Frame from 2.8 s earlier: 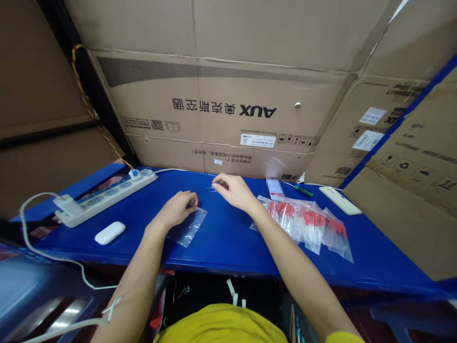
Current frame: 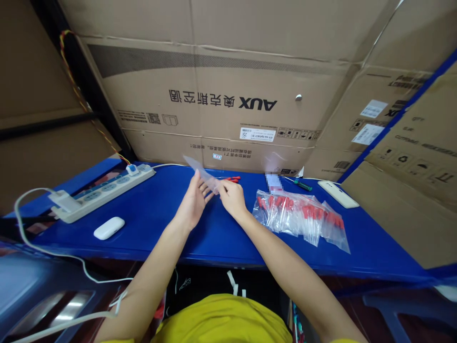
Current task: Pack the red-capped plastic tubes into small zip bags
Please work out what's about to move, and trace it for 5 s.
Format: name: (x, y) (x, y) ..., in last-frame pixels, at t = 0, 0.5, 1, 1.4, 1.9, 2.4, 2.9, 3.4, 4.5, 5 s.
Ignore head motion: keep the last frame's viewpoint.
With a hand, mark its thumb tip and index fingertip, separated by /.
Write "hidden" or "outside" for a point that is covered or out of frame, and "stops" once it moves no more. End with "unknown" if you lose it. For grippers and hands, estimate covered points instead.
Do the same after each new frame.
clear zip bag: (202, 173) (196, 183) (180, 185) (177, 186) (154, 187) (178, 182) (181, 183) (177, 183) (158, 183) (151, 185)
red-capped plastic tube: hidden hidden (222, 183) (222, 185) (202, 188) (198, 189) (192, 189) (185, 184) (167, 185) (161, 188)
red-capped plastic tube: hidden hidden hidden hidden hidden (223, 183) (223, 183) hidden (218, 183) (205, 186)
left hand: (199, 168)/(211, 178) (201, 178)/(204, 183) (186, 180)/(187, 183) (181, 181)/(184, 184) (150, 180)/(159, 180) (187, 178)/(187, 178) (193, 182)/(191, 180) (189, 182)/(186, 180) (165, 176)/(166, 176) (155, 178)/(159, 178)
right hand: (218, 182)/(211, 188) (212, 190)/(212, 192) (234, 181)/(233, 175) (234, 180)/(232, 180) (215, 192)/(213, 194) (204, 193)/(203, 193) (205, 195)/(202, 193) (221, 182)/(219, 183) (229, 186)/(225, 185) (219, 188)/(216, 187)

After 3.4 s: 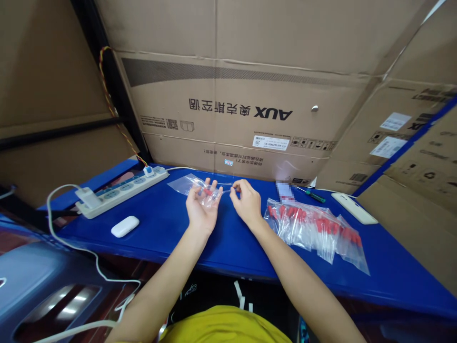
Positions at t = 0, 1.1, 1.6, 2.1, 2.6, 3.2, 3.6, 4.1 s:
clear zip bag: (191, 187) (174, 186) (167, 187) (187, 189) (197, 192) (194, 190) (195, 189) (171, 185)
red-capped plastic tube: (199, 189) (182, 188) (176, 191) hidden hidden hidden hidden hidden
red-capped plastic tube: hidden (229, 189) (219, 192) (208, 198) (206, 197) hidden hidden hidden
red-capped plastic tube: hidden hidden hidden (235, 189) (235, 189) (233, 189) (234, 193) (226, 186)
left hand: (203, 187)/(200, 185) (181, 179)/(182, 180) (171, 180)/(175, 181) (194, 184)/(196, 183) (206, 188)/(208, 186) (200, 186)/(200, 184) (200, 186)/(200, 182) (174, 180)/(176, 178)
right hand: (233, 189)/(231, 189) (240, 192)/(237, 191) (232, 194)/(228, 193) (218, 202)/(216, 200) (217, 201)/(214, 202) (246, 190)/(244, 182) (244, 193)/(241, 193) (234, 191)/(232, 192)

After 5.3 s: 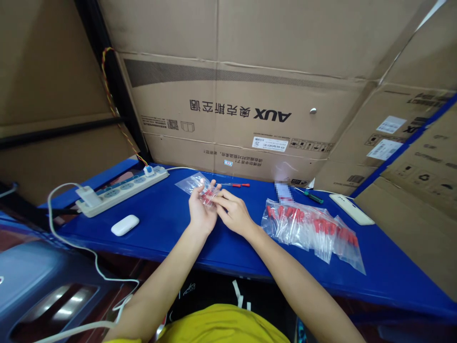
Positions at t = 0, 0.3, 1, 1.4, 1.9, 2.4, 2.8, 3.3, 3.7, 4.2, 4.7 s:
clear zip bag: (196, 186) (199, 186) (200, 186) (203, 188) (198, 186) (180, 186) (186, 185) (199, 187) (200, 187) (202, 187) (206, 187)
red-capped plastic tube: (237, 185) (237, 185) (237, 185) (238, 184) (241, 183) (226, 184) (208, 198) (202, 193) (203, 194) (204, 193) hidden
left hand: (206, 186)/(208, 182) (209, 186)/(215, 182) (208, 187)/(211, 182) (207, 186)/(210, 181) (199, 183)/(204, 177) (181, 180)/(184, 177) (189, 181)/(191, 177) (206, 186)/(215, 180) (208, 186)/(211, 179) stops
right hand: (217, 204)/(205, 201) (214, 203)/(210, 200) (220, 197)/(216, 197) (247, 190)/(246, 182) (247, 189)/(246, 188) (242, 188)/(240, 188) (220, 202)/(217, 201) (212, 202)/(207, 202) (211, 202)/(208, 203) (212, 201)/(209, 203) (238, 188)/(237, 182)

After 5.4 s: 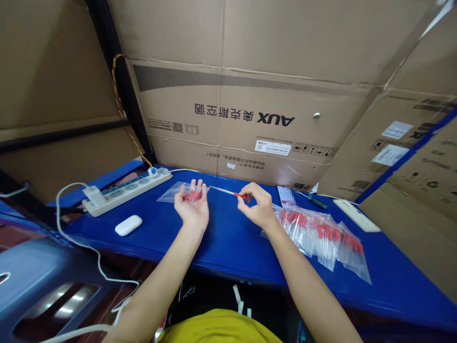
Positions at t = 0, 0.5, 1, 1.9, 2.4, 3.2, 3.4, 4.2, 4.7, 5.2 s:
clear zip bag: (181, 192) (203, 192) (203, 192) (209, 190) (218, 196) (216, 195) (215, 195) (238, 191) (230, 215) (228, 208)
red-capped plastic tube: (228, 192) (218, 195) (214, 196) hidden hidden hidden hidden hidden hidden hidden
left hand: (186, 188)/(186, 186) (210, 190)/(209, 184) (211, 191)/(209, 183) (217, 191)/(218, 181) (225, 194)/(229, 188) (226, 189)/(225, 190) (226, 190)/(224, 190) (220, 187)/(207, 179) (234, 197)/(232, 196) (227, 187)/(224, 192)
right hand: (241, 196)/(241, 200) (226, 197)/(227, 199) (226, 199)/(220, 195) (229, 194)/(232, 191) (236, 191)/(239, 192) (233, 197)/(235, 197) (234, 196)/(236, 196) (253, 182)/(255, 178) (236, 194)/(238, 188) (235, 197)/(238, 198)

